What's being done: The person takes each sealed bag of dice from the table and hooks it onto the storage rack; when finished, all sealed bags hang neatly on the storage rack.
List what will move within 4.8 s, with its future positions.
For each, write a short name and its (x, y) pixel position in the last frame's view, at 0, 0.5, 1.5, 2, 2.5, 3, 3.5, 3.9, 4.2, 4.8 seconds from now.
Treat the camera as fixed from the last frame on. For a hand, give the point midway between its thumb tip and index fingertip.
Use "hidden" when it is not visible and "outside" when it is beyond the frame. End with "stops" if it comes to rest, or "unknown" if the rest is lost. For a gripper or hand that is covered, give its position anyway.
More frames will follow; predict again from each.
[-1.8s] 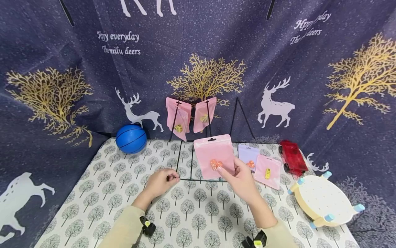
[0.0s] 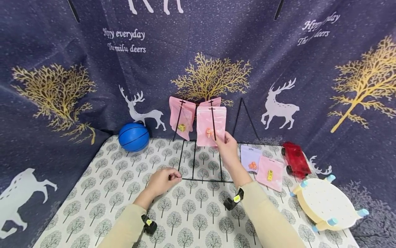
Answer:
right hand: (212, 133) (217, 138) (248, 158) (267, 165) (269, 171) (271, 173) (272, 173) (274, 172) (275, 171) (269, 170)

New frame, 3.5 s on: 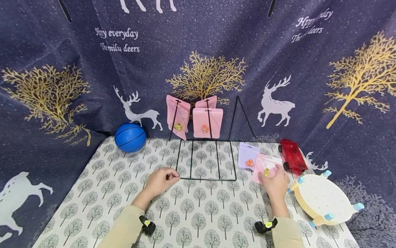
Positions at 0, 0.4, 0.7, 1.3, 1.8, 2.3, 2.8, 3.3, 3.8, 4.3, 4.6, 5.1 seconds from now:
pink bag with yellow dice: (267, 169) (266, 170) (266, 169) (263, 164) (262, 161) (264, 159) (265, 162) (258, 158) (252, 153) (248, 140) (245, 133) (241, 122)
right hand: (269, 170) (271, 169) (272, 168) (266, 167) (263, 165) (267, 163) (268, 165) (260, 164) (255, 159) (252, 146) (249, 140) (243, 129)

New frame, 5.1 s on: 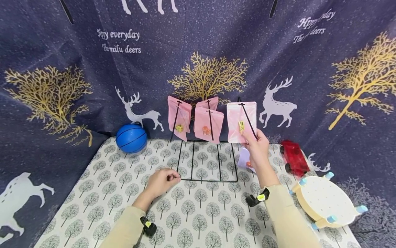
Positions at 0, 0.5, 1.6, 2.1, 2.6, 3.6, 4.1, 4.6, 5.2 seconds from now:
pink bag with yellow dice: (242, 123) (239, 118) (237, 115) stops
right hand: (245, 130) (242, 126) (257, 145) (261, 157) (258, 158) (258, 160) (253, 164) stops

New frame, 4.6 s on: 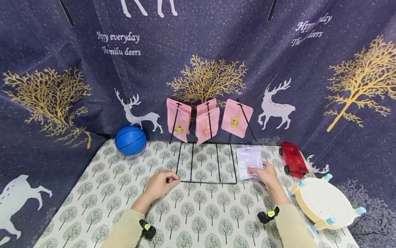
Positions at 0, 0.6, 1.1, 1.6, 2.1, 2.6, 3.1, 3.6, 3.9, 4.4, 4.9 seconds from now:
purple bag with orange dice: (250, 162) (252, 160) (253, 163) (255, 163) (256, 159) (253, 155) (249, 146) (244, 137) (243, 132) (241, 127) (241, 127)
right hand: (252, 167) (254, 165) (253, 169) (255, 168) (255, 164) (253, 160) (250, 153) (245, 143) (243, 138) stops

